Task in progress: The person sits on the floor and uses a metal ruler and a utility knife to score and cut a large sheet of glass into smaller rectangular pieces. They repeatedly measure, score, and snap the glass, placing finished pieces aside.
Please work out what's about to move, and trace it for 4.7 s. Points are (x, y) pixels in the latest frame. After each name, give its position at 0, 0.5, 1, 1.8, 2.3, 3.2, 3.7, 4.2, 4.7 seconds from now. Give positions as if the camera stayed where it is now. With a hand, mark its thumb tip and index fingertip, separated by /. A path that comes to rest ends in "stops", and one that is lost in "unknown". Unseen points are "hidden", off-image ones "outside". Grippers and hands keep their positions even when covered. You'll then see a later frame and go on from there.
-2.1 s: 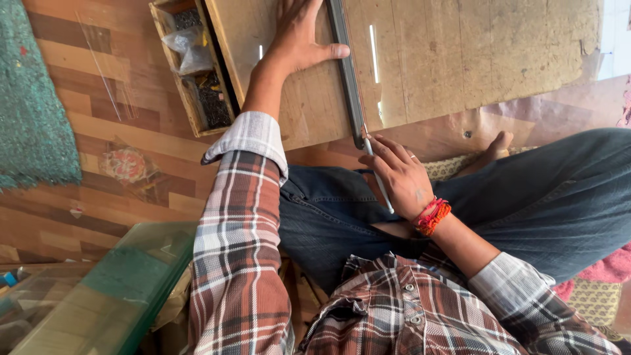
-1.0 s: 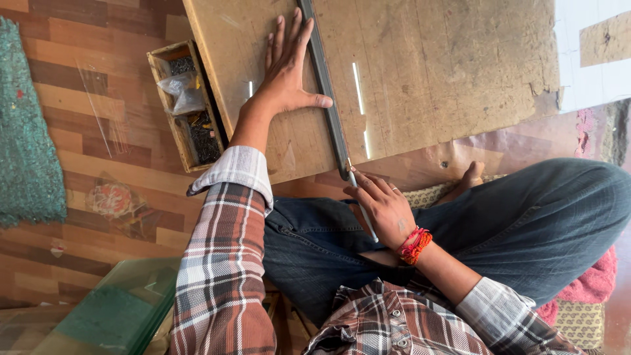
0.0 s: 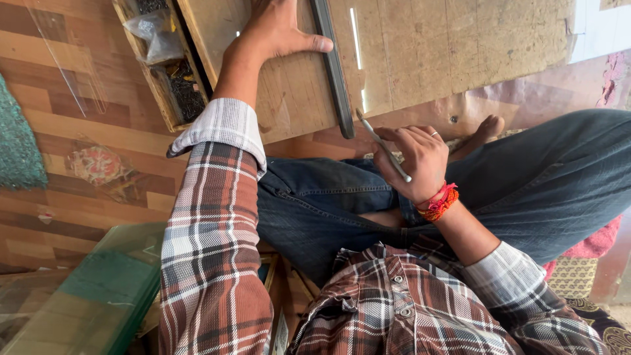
silver glass cutter: (384, 147) (360, 98) (372, 128) (430, 106) (450, 159) (452, 146) (456, 144) (458, 144) (462, 136)
long dark metal ruler: (405, 24) (334, 47) (333, 82) (391, 62) (413, 114) (418, 103) (425, 98) (427, 99) (430, 94)
right hand: (375, 145)/(377, 132) (353, 100)/(355, 92) (369, 123)/(371, 118) (427, 103)/(430, 99) (446, 157)/(444, 151) (447, 145)/(449, 140) (450, 144)/(453, 138) (451, 143)/(454, 138) (456, 136)/(458, 130)

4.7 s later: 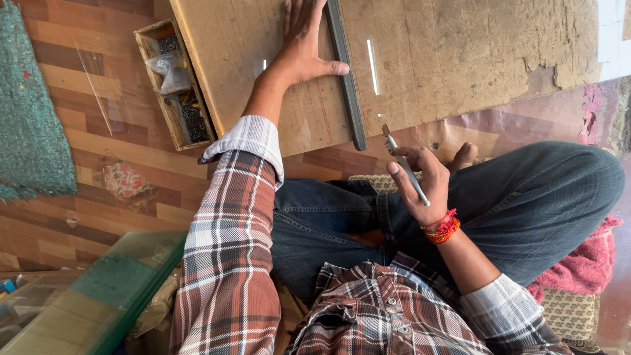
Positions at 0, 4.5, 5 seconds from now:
long dark metal ruler: (346, 73) outside outside
left hand: (349, 74)/outside (342, 18)/outside (352, 24)/outside

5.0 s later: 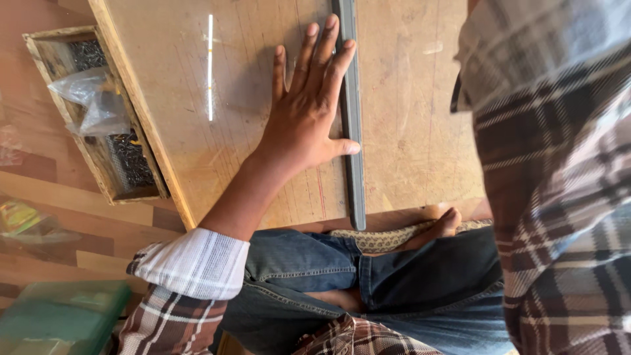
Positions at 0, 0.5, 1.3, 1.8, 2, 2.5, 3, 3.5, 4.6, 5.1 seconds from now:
silver glass cutter: hidden (379, 49) (403, 279) (365, 212) (359, 222) (366, 235) (369, 226) (381, 216) (359, 91) (443, 127)
long dark metal ruler: (352, 110) (322, 129) (369, 273) stops
large clear glass sheet: (325, 108) (325, 108) (405, 183) (381, 210) (370, 215) (374, 218) (379, 201) (447, 203) (436, 189) (472, 166)
rectangular clear glass piece: hidden hidden hidden hidden hidden hidden hidden (264, 170) (249, 165) (256, 154)
left hand: (357, 153)/(347, 42) (334, 131)/(323, 22) (362, 152)/(353, 104) (328, 231)/(323, 210) (327, 240)/(326, 235) (319, 229)/(324, 221) (321, 223)/(326, 217) (287, 214)/(292, 204) (285, 219)/(289, 213) (287, 211)/(291, 203)

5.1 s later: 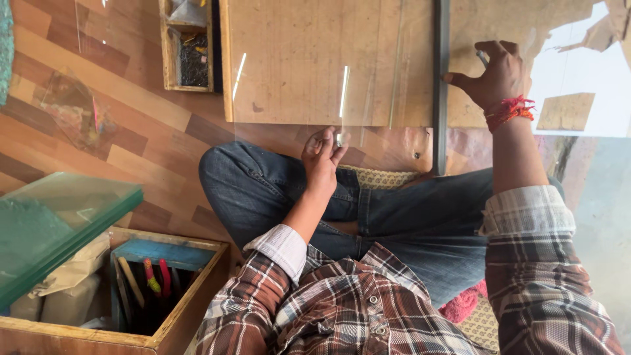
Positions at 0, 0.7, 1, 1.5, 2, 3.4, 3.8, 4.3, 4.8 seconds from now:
silver glass cutter: (483, 58) (455, 107) (443, 128) (406, 108) (363, 107) (388, 177) (382, 183) (373, 191) (345, 193)
long dark metal ruler: (441, 84) (441, 84) (441, 84) (441, 84) (441, 84) (441, 84) (441, 84) (441, 84) (231, 202)
large clear glass sheet: (518, 69) (493, 99) (479, 94) (459, 88) (391, 74) (303, 128) (299, 150) (294, 161) (305, 169)
rectangular clear glass piece: (311, 69) (289, 71) (289, 68) (283, 66) (264, 68) (249, 123) (244, 145) (239, 158) (245, 196)
left hand: (328, 134)/(331, 132) (360, 144)/(364, 140) (362, 130)/(362, 137) (348, 135)/(350, 138) (329, 133)/(324, 122) (249, 174)/(223, 130) (246, 181)/(223, 141) (244, 189)/(220, 156) (268, 198)/(244, 139)
right hand: (448, 80)/(479, 47) (399, 136)/(419, 105) (401, 117)/(419, 99) (391, 118)/(403, 100) (346, 108)/(358, 89) (326, 179)/(323, 135) (319, 184)/(318, 143) (314, 191)/(314, 155) (314, 201)/(315, 166)

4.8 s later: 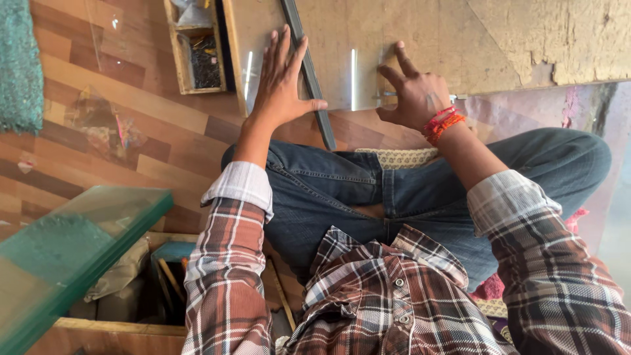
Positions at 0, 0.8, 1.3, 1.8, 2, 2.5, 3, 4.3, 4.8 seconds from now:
silver glass cutter: (419, 96) (399, 101) (481, 128) (438, 144) (432, 142) (416, 152) (374, 194) hidden hidden
long dark metal ruler: (310, 73) (370, 84) (370, 93) (366, 96) (362, 98) (349, 113) (349, 135) (338, 128) (339, 130)
large clear glass sheet: (380, 54) (353, 121) stops
left hand: (331, 109)/(307, 28) (389, 113)/(392, 28) (380, 131)/(382, 37) (373, 136)/(372, 47) (368, 137)/(366, 50) (354, 141)/(349, 63) (351, 156)/(344, 89) (342, 170)/(333, 101) (344, 170)/(334, 103)
right hand: (381, 112)/(381, 68) (391, 121)/(390, 94) (528, 100)/(473, 92) (475, 136)/(438, 136) (458, 137)/(432, 134) (437, 148)/(414, 143) (370, 196)/(373, 182) unknown

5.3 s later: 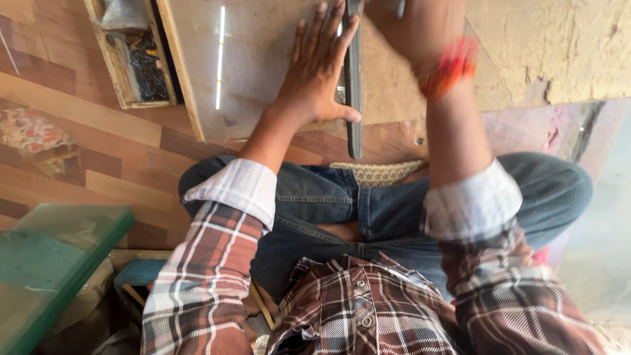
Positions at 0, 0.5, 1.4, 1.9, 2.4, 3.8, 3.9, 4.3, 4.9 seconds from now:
silver glass cutter: (401, 8) (448, 199) (490, 167) (409, 159) (401, 175) (472, 94) (423, 105) (469, 94) outside
long dark metal ruler: (354, 77) (370, 119) (375, 187) (375, 187) (375, 187) (375, 187) (384, 194) (437, 211) outside
large clear glass sheet: (350, 64) (350, 64) (350, 64) (359, 87) (360, 90) outside stops
rectangular clear glass piece: (266, 67) (266, 67) (266, 67) (281, 97) (283, 102) (301, 80) (305, 84) (323, 84) (305, 98)
left hand: (358, 123)/(353, 16) (362, 122)/(363, 20) (365, 140)/(356, 105) (341, 149)/(346, 150) (344, 158)/(352, 158) (324, 160)/(319, 158) (328, 163)/(323, 161) (343, 168)/(339, 166) (330, 173)/(326, 171)
right hand: (369, 34)/(375, 25) (432, 170)/(427, 169) (489, 154)/(476, 145) (387, 148)/(382, 145) (389, 154)/(385, 152) (438, 106)/(462, 86) (399, 118)/(427, 88) (436, 110)/(442, 101) outside/(604, 156)

